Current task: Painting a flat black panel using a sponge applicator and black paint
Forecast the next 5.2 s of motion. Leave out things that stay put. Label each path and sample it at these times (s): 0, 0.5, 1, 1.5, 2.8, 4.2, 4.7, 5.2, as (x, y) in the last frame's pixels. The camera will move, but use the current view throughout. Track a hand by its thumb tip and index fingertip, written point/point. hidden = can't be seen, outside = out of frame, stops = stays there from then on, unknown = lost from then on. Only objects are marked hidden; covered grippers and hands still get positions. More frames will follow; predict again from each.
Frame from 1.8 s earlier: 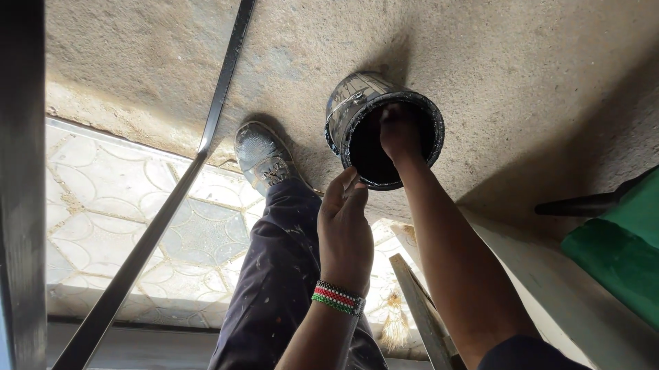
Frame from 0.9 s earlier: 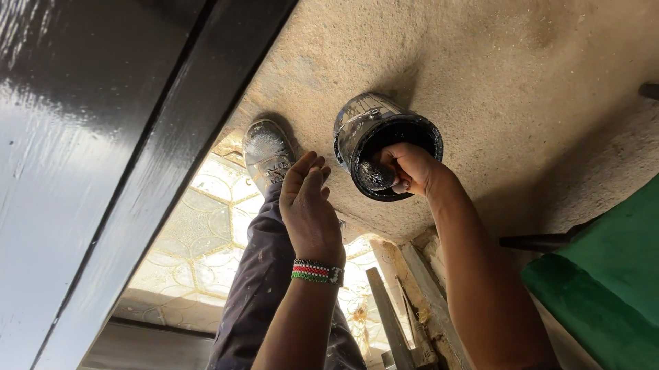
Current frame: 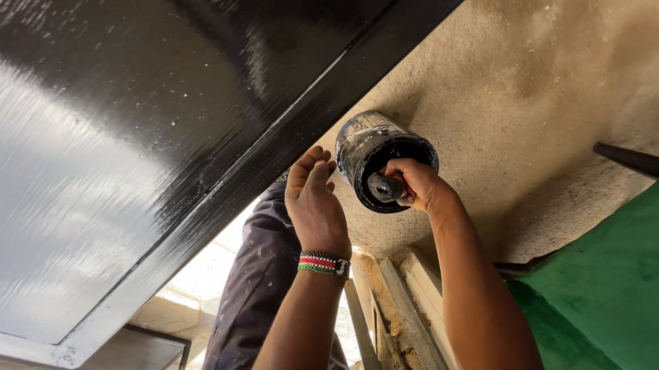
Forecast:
orange sponge applicator: (386, 188) (380, 184) (378, 186) (406, 282) (130, 292) outside outside outside
left hand: (320, 163)/(326, 148) (314, 171)/(331, 163) (309, 191)/(319, 182) (281, 294)/(295, 309) outside unknown
right hand: (388, 172)/(390, 176) (383, 167)/(393, 174) (386, 166)/(397, 175) (421, 271)/(401, 271) (102, 292)/(143, 237) outside outside outside

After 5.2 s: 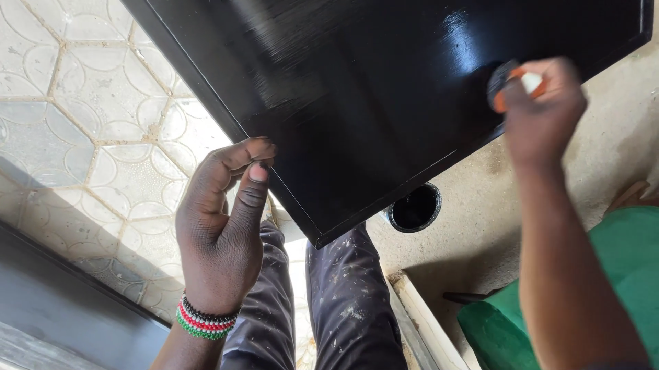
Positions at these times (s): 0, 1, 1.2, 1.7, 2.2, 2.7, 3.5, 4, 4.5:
orange sponge applicator: (511, 86) (326, 162) (266, 239) (425, 237) (402, 198) (393, 200) (399, 208) stops
left hand: (266, 168)/(268, 147) (255, 176)/(257, 155) (251, 205)/(254, 180) (442, 259)/(441, 247) (409, 214)/(403, 197) (403, 209)/(396, 194) (387, 217)/(386, 197) stops
right hand: (499, 91)/(503, 85) (330, 165)/(338, 158) (258, 241)/(270, 230) (427, 233)/(427, 232) (401, 195)/(401, 194) (402, 198)/(399, 196) (406, 203)/(409, 206) (403, 202)/(402, 207) (404, 200)/(399, 205)

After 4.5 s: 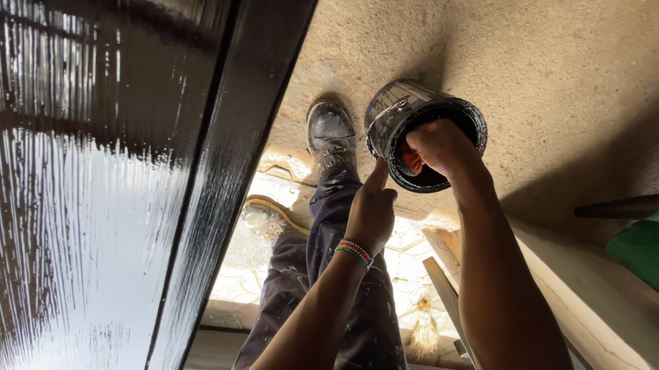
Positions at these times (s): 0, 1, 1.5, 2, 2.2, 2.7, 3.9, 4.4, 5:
orange sponge applicator: (411, 160) outside hidden hidden hidden hidden hidden hidden hidden
right hand: (413, 140)/(411, 151) outside unknown

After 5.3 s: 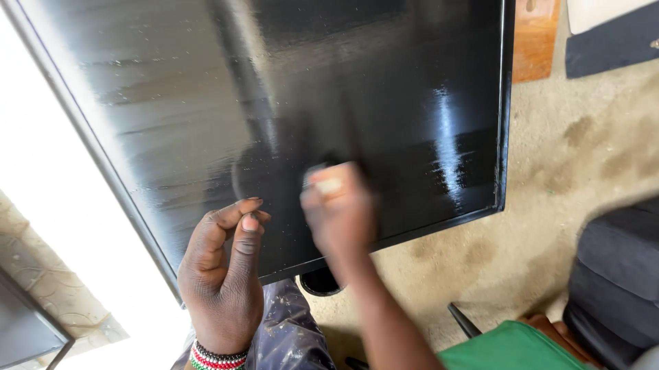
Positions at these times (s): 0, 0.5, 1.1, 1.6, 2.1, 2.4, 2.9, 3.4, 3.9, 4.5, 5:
black paint can: (320, 281) (320, 281) (320, 281) (320, 281) (320, 281) (320, 281) (322, 279) (188, 300) outside outside outside
orange sponge applicator: (323, 179) (506, 134) (246, 273) (343, 332) (325, 314) (332, 308) (325, 314) (235, 322) (59, 274) outside outside
left hand: (256, 219)/(259, 205) (294, 228)/(299, 215) (177, 275)/(191, 272) outside (277, 281)/(274, 273) (290, 246)/(299, 226) (285, 264)/(295, 254) (168, 308)/(182, 283) (35, 291)/(39, 278) outside outside
right hand: (321, 187)/(329, 180) (500, 125)/(505, 118) (245, 270)/(252, 265) (356, 327)/(350, 340) (327, 316)/(329, 313) (332, 311)/(333, 307) (325, 318)/(327, 313) (236, 331)/(239, 321) (59, 289)/(63, 266) outside outside

